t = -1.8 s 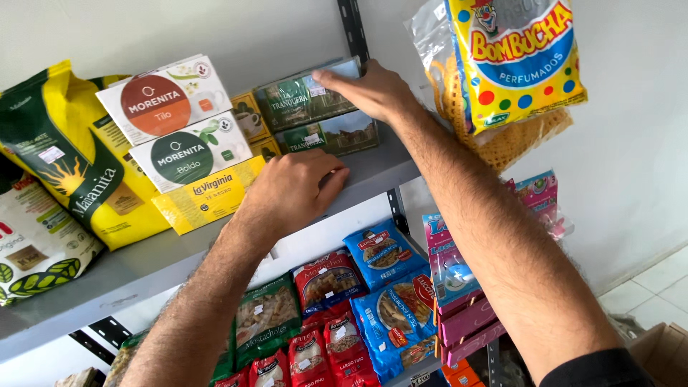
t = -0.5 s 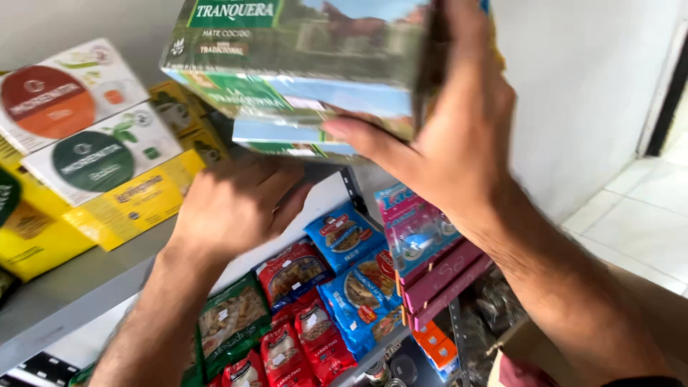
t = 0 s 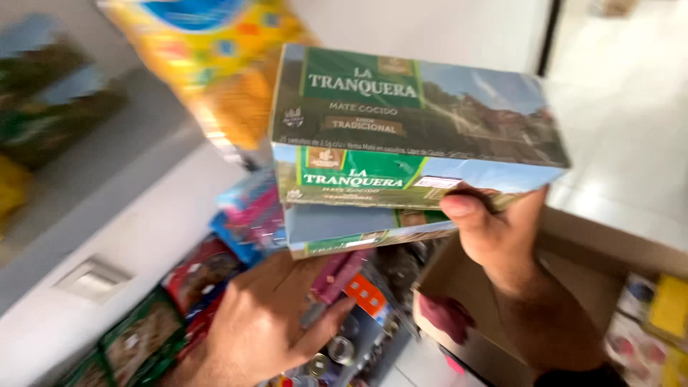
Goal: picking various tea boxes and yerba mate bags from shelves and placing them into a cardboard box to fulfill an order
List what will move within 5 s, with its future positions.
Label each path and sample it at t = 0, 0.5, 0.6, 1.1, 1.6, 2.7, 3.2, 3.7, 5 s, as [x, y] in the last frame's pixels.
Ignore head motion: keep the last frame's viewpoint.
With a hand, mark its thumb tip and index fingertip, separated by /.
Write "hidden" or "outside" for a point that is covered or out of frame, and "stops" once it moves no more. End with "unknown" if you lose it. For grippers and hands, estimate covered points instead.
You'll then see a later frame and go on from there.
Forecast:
green La Tranquera mate cocido box: [414, 129] [528, 225] [539, 244] [628, 307] [646, 298] [638, 292] stops
green La Tranquera mate cocido box: [365, 229] [490, 267] [498, 279] [506, 321] [489, 327] [540, 327] [636, 346] [650, 339] [651, 331]
left hand: [348, 305]/[341, 259] [516, 288]/[517, 296] [523, 300]/[514, 291] [523, 341]/[494, 316] [504, 338]/[480, 323] [543, 345]/[520, 332] [524, 363]/[513, 345] [526, 363]/[514, 347] [524, 335]/[520, 314]
right hand: [455, 197]/[494, 126] [561, 254]/[560, 254] [569, 271]/[568, 270] [636, 320]/[625, 346] [641, 306]/[625, 325] [568, 342]/[564, 331] [662, 351]/[677, 364] [645, 358]/outside [547, 282]/[557, 265]

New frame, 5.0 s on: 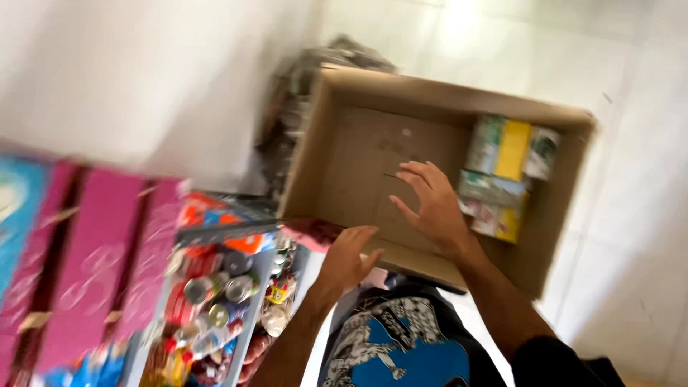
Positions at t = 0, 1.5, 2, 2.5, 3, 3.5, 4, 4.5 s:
green La Tranquera mate cocido box: hidden hidden hidden hidden hidden hidden [434, 202] [500, 220]

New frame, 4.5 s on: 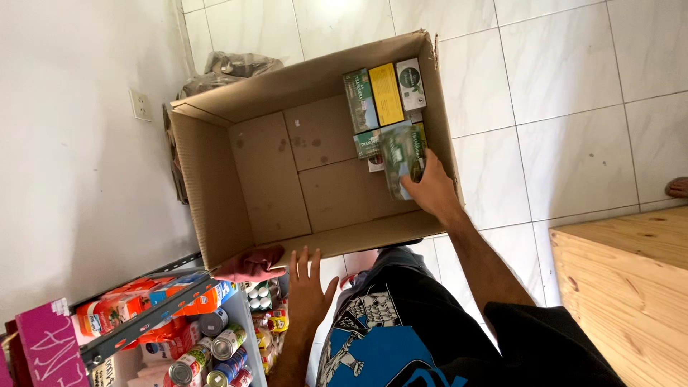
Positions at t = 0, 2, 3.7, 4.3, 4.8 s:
green La Tranquera mate cocido box: hidden hidden hidden outside [196, 262]
right hand: [402, 176]/[421, 150] outside unknown

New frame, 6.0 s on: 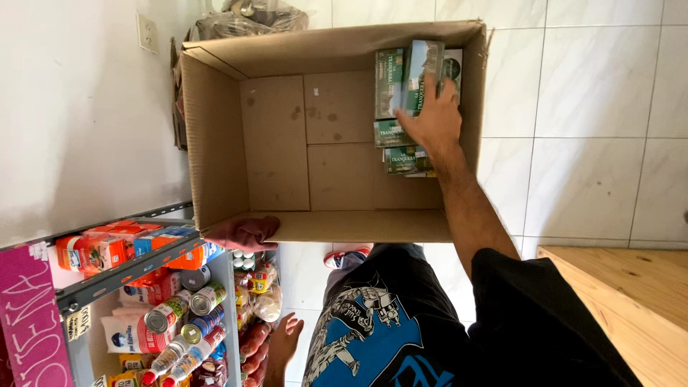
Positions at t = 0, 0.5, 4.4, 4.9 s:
right hand: [398, 111]/[431, 74] [381, 113]/[400, 81] unknown

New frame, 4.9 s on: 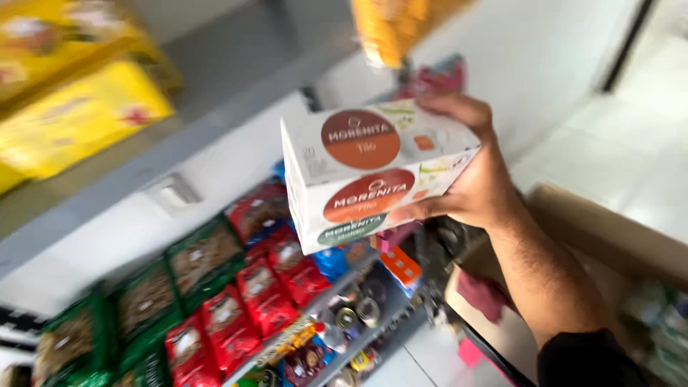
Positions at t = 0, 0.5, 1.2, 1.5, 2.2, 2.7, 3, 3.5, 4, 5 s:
white and orange Morenita Tilo box: hidden [609, 246] [673, 368] outside outside outside outside outside stops
white and green Morenita Boldo box: hidden [575, 288] outside outside outside outside outside outside outside hidden
right hand: [405, 223]/[437, 100] [603, 293]/[634, 238] outside/[682, 378] outside outside outside outside outside outside outside

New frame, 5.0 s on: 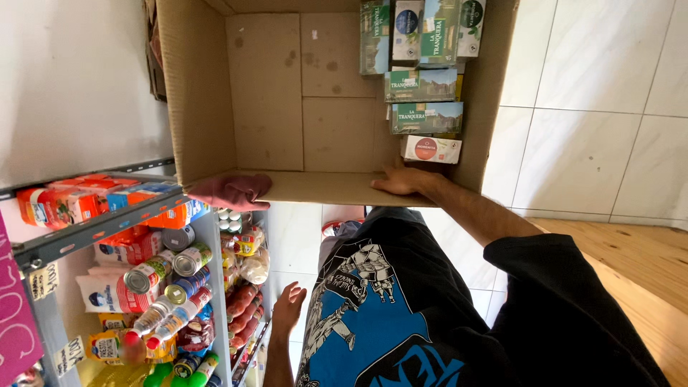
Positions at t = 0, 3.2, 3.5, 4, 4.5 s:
yellow La Virginia tea box: hidden [110, 372] [291, 170] [362, 125] [362, 120]
left hand: [304, 288]/[298, 282] [290, 328]/[286, 319] [293, 312]/[289, 305] [301, 293]/[296, 287] [298, 290]/[293, 284]
right hand: [371, 183]/[381, 169] [151, 377]/[149, 326] [317, 187]/[341, 181] [352, 141]/[377, 136] [360, 153]/[352, 144]

